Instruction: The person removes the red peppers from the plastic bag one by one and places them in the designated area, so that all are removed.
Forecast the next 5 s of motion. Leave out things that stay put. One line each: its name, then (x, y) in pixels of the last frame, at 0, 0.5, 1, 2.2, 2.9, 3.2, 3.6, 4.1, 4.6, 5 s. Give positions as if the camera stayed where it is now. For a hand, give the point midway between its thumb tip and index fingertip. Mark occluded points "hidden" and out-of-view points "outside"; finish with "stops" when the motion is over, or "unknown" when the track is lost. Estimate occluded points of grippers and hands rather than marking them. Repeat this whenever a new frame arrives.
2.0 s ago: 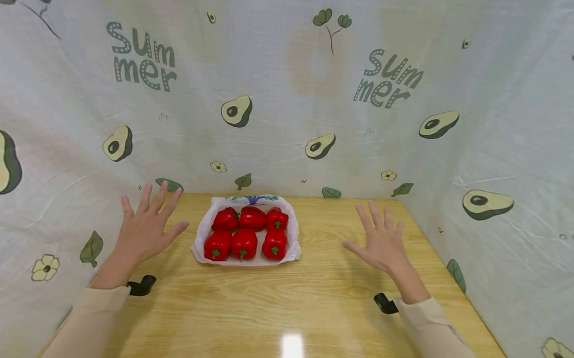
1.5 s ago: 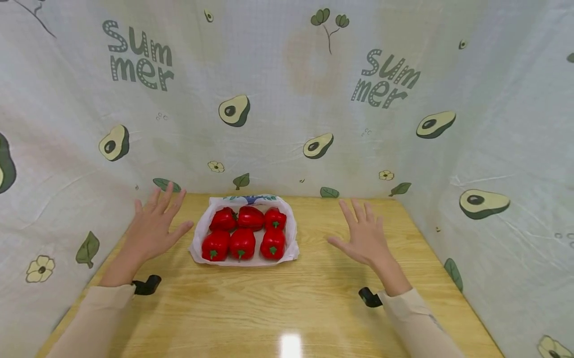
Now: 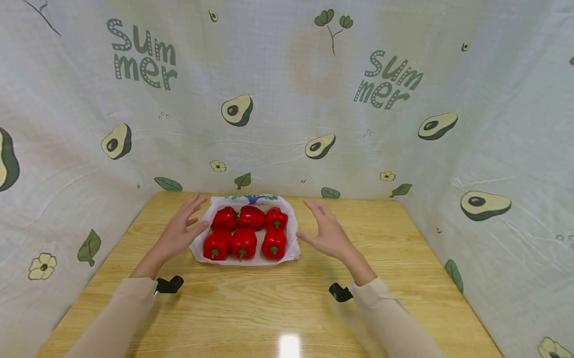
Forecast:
red bell pepper: (274, 245) (274, 245) (274, 245) (274, 245) (274, 245) (274, 244) (273, 244) (274, 245) (281, 236) (306, 225)
left hand: (206, 212) (206, 219) (207, 228) stops
right hand: (302, 218) (290, 225) (282, 232) (273, 240) (271, 244) (271, 244) (271, 244) (272, 244) (281, 235) (307, 226)

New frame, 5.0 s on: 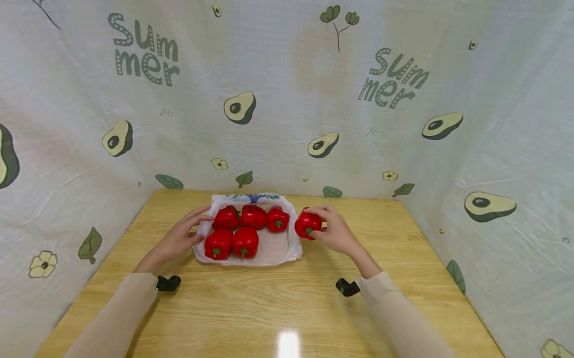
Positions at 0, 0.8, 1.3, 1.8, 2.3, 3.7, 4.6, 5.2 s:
red bell pepper: (309, 225) (325, 223) stops
right hand: (309, 225) (327, 222) (325, 221) (325, 220) (325, 219) (282, 222) (252, 234) (246, 240)

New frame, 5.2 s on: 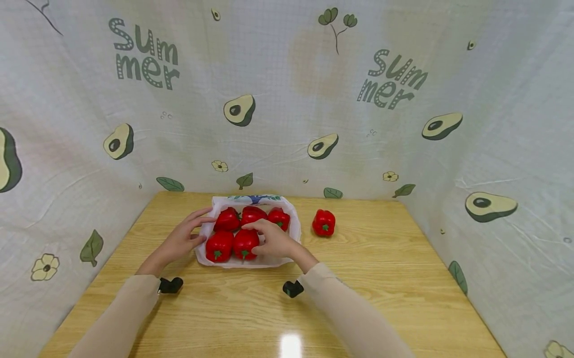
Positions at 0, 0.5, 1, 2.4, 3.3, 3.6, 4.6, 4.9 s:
red bell pepper: (247, 245) (246, 245) (247, 246) (288, 232) (337, 216) (348, 218) (356, 225) (357, 228)
right hand: (246, 242) (244, 245) (243, 248) (288, 232) (339, 216) (351, 217) (359, 226) (359, 228)

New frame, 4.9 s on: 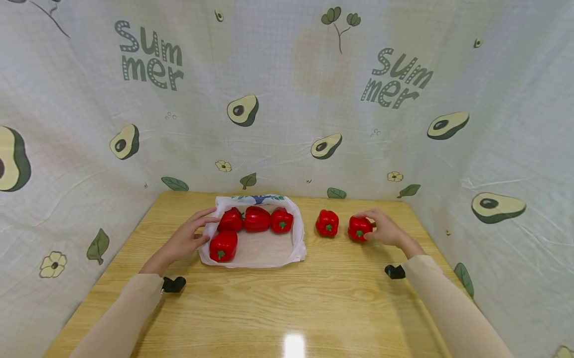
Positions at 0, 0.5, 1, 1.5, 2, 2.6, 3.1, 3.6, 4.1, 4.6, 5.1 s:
right hand: (363, 229) (361, 228) (361, 228) (362, 229) (361, 222) (329, 218) (295, 220) (256, 229) (239, 238) (227, 242) (223, 248)

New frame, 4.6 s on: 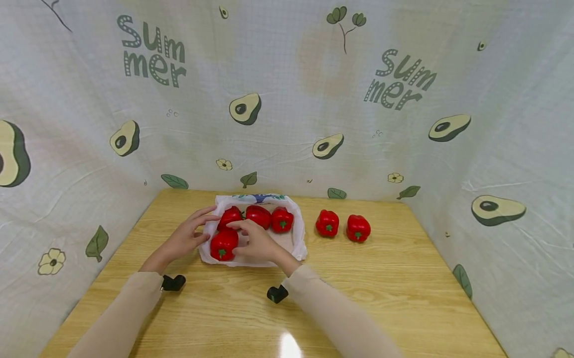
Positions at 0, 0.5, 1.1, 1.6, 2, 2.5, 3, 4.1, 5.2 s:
red bell pepper: (224, 245) (225, 245) (226, 245) (239, 244) (256, 240) (275, 237) (301, 234) (370, 230) (385, 227)
right hand: (228, 241) (224, 247) (225, 246) (238, 244) (256, 240) (276, 237) (303, 235) (375, 230) (392, 227)

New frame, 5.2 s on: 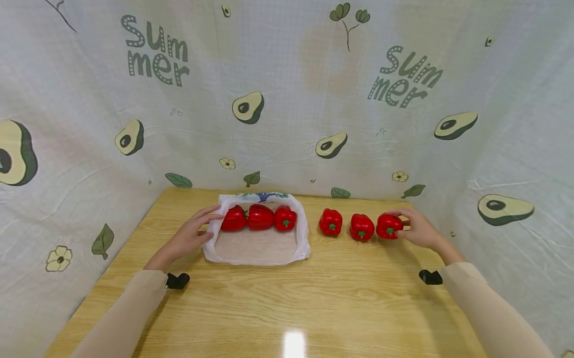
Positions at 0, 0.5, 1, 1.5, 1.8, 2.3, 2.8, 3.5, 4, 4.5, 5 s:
right hand: (396, 226) (397, 229) (400, 230) (402, 232) (402, 231) (403, 225) (387, 216) (332, 209) (301, 211) (291, 214) (287, 216)

